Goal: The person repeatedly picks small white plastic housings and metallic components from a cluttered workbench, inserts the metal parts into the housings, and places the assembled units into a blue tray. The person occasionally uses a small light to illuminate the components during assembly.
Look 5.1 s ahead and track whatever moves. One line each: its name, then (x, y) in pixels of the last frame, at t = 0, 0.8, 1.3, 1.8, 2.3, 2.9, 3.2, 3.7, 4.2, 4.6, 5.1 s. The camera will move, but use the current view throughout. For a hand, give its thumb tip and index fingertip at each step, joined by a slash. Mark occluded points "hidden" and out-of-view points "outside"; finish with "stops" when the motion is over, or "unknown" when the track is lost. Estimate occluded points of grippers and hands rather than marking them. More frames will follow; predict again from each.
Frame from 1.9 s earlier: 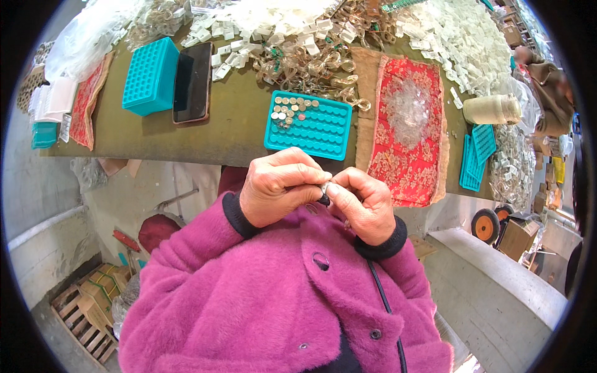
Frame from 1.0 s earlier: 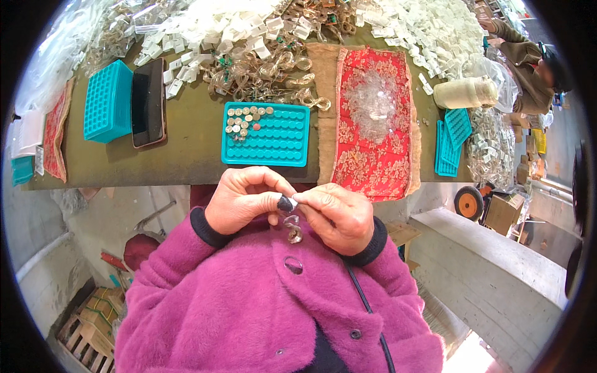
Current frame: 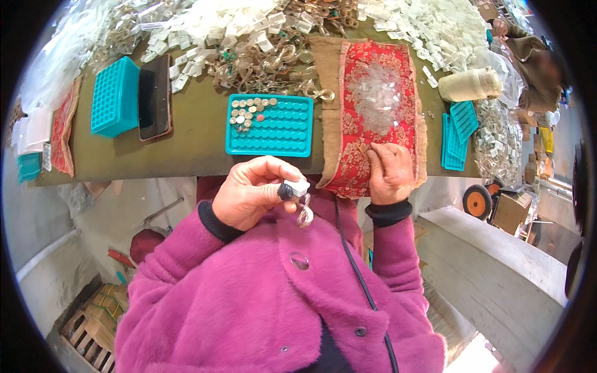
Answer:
white plastic battery housing with LED string: (298, 188) (273, 192) (269, 192) (274, 191) (274, 192) (275, 186) (273, 183) (261, 170) (255, 177) (255, 180) (252, 169)
left hand: (286, 191)/(292, 176) (258, 193)/(264, 175) (263, 194)/(268, 183) (269, 192)/(274, 183) (264, 188)/(275, 181) (267, 183)/(278, 176) (261, 177)/(273, 169) (253, 176)/(261, 153) (242, 182)/(253, 162) (251, 182)/(257, 167) (247, 184)/(236, 163)
right hand: (372, 153)/(376, 144) (288, 192)/(291, 185) (283, 197)/(284, 191) (287, 195)/(280, 190) (286, 195)/(285, 188) (288, 187)/(289, 180) (287, 182)/(287, 180) (274, 185)/(277, 161) (275, 194)/(272, 184) (276, 183)/(264, 171) (267, 197)/(266, 176)

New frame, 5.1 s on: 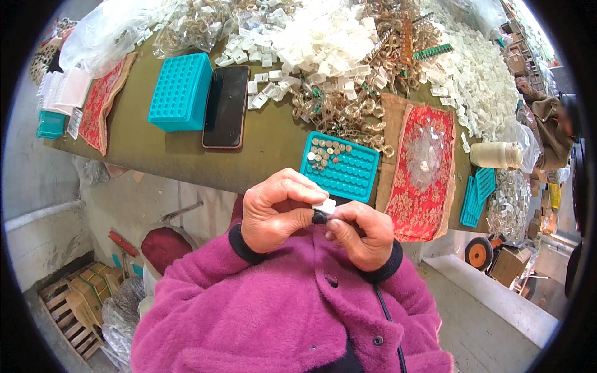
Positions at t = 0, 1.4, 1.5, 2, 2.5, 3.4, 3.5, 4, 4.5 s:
white hinged plastic housing: (259, 100) (259, 100) (259, 100) (259, 100) (259, 100) (279, 141) (282, 148) (295, 177) (326, 213)
coiled LED wire with small circuit board: hidden (383, 207) (377, 214) (370, 223) (361, 231) (347, 212) (346, 213) (349, 208) (358, 229)
left hand: (321, 219)/(319, 200) (345, 193)/(357, 179) (344, 196)/(355, 186) (339, 216)/(350, 203) (332, 226)/(344, 225) (267, 106)/(273, 91) (264, 101)/(268, 91) (284, 184)/(294, 176) (325, 215)/(328, 193)
right hand: (329, 231)/(331, 213) (384, 215)/(381, 206) (376, 220)/(379, 201) (358, 219)/(362, 214) (354, 228)/(355, 224) (349, 219)/(351, 209) (348, 222)/(350, 212) (353, 215)/(354, 208) (339, 218)/(345, 209)

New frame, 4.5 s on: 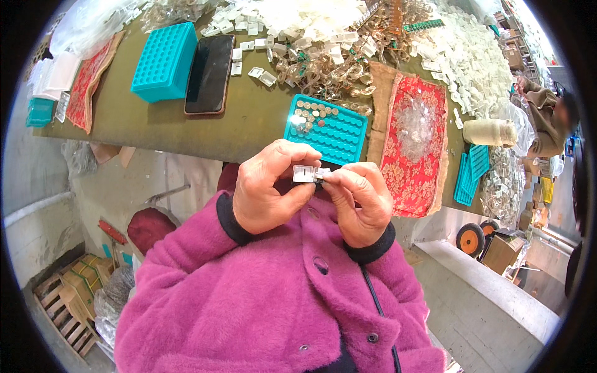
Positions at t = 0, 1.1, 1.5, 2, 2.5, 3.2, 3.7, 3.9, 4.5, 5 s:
white hinged plastic housing: (311, 174) (305, 170) (314, 183) (305, 170) (279, 164) (278, 165) (309, 168) (308, 166) (302, 162) (300, 158)
coiled LED wire with small circuit board: (347, 194) (342, 189) (351, 193) (341, 212) (321, 196) (296, 176) (298, 185) (299, 189) (302, 199) hidden
left hand: (310, 180)/(313, 154) (306, 181)/(314, 159) (308, 185)/(321, 169) (299, 177)/(312, 163) (279, 170)/(290, 157) (282, 174)/(291, 165) (302, 182)/(311, 164) (305, 188)/(313, 167) (300, 178)/(313, 166) (290, 171)/(308, 161)
right hand: (326, 183)/(331, 171) (329, 187)/(334, 177) (328, 182)/(335, 176) (331, 178)/(326, 183) (311, 143)/(312, 118) (319, 133)/(317, 120) (312, 177)/(315, 176) (319, 180)/(320, 179) (329, 157)/(333, 150) (333, 159)/(329, 152)

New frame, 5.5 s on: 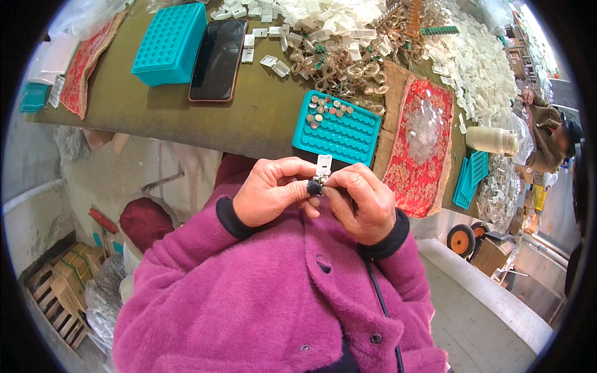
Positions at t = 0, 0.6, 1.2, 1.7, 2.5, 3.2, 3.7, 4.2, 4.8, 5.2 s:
white hinged plastic housing: (323, 171) (325, 175) (313, 166) (324, 172) (323, 186) (328, 192) (336, 189) (335, 194) (328, 187) (327, 182)
coiled LED wire with small circuit board: hidden hidden hidden (320, 202) hidden hidden hidden hidden (348, 219) (340, 203)
left hand: (312, 187)/(325, 177) (315, 189)/(325, 183) (313, 181)/(323, 171) (316, 189)/(325, 168) (323, 200)/(333, 183) (325, 199)/(335, 180) (321, 191)/(335, 177) (328, 197)/(339, 184) (321, 195)/(336, 180) (317, 188)/(330, 177)
right hand: (331, 190)/(332, 178) (333, 196)/(333, 183) (338, 180)/(340, 171) (332, 183)/(329, 186) (349, 186)/(346, 176) (337, 195)/(331, 199) (352, 191)/(341, 199) (339, 196)/(336, 203) (355, 194)/(347, 190) (414, 168)/(421, 165)

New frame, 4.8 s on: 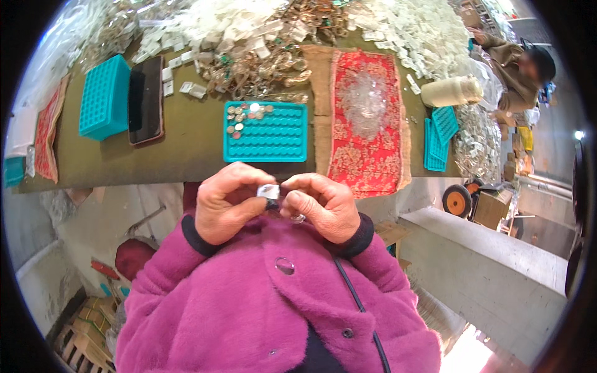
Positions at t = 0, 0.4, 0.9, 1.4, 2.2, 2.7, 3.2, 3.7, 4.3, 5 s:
white hinged plastic housing: (269, 191) (265, 187) (268, 188) (261, 187) (261, 188) (257, 185) (257, 185) (259, 185) (264, 187) (271, 180)
coiled LED wire with small circuit board: (298, 217) (284, 204) (273, 210) (259, 212) (240, 211) (237, 211) (233, 208) (234, 210) (239, 219) (270, 217)
left hand: (264, 201)/(271, 183) (258, 195)/(266, 181) (263, 197)/(265, 182) (254, 193)/(251, 178) (247, 191)/(255, 174) (241, 186)/(257, 170) (245, 185)/(257, 171) (248, 187)/(260, 175) (250, 183)/(266, 172) (265, 193)/(266, 166)
right hand: (300, 191)/(292, 188) (370, 145)/(376, 140) (361, 152)/(361, 146) (366, 149)/(370, 149) (316, 174)/(319, 171) (278, 184)/(275, 171) (269, 185)/(266, 176) (271, 187)/(271, 179) (278, 189)/(279, 184) (270, 201)/(273, 165)

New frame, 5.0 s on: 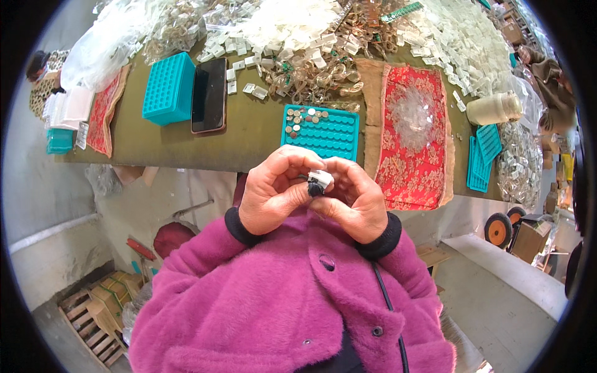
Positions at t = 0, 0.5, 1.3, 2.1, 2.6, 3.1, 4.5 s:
coiled LED wire with small circuit board: (316, 212) (338, 212) hidden hidden hidden hidden hidden
white hinged plastic housing: (255, 90) (255, 90) (255, 90) (255, 90) (255, 90) (255, 90) (307, 162)
coiled LED wire with small circuit board: hidden hidden (355, 109) (353, 134) (351, 179) (348, 182) (349, 177)
left hand: (314, 188)/(318, 164) (301, 185)/(310, 165) (229, 4)/outside (325, 141)/(331, 122) (307, 175)/(317, 165) (305, 184)/(311, 177) (309, 180)/(313, 156)
right hand: (318, 198)/(324, 166) (328, 190)/(323, 188) (351, 112)/(356, 100) (343, 141)/(348, 124) (331, 176)/(334, 171) (333, 188)/(334, 177) (326, 167)/(326, 156)

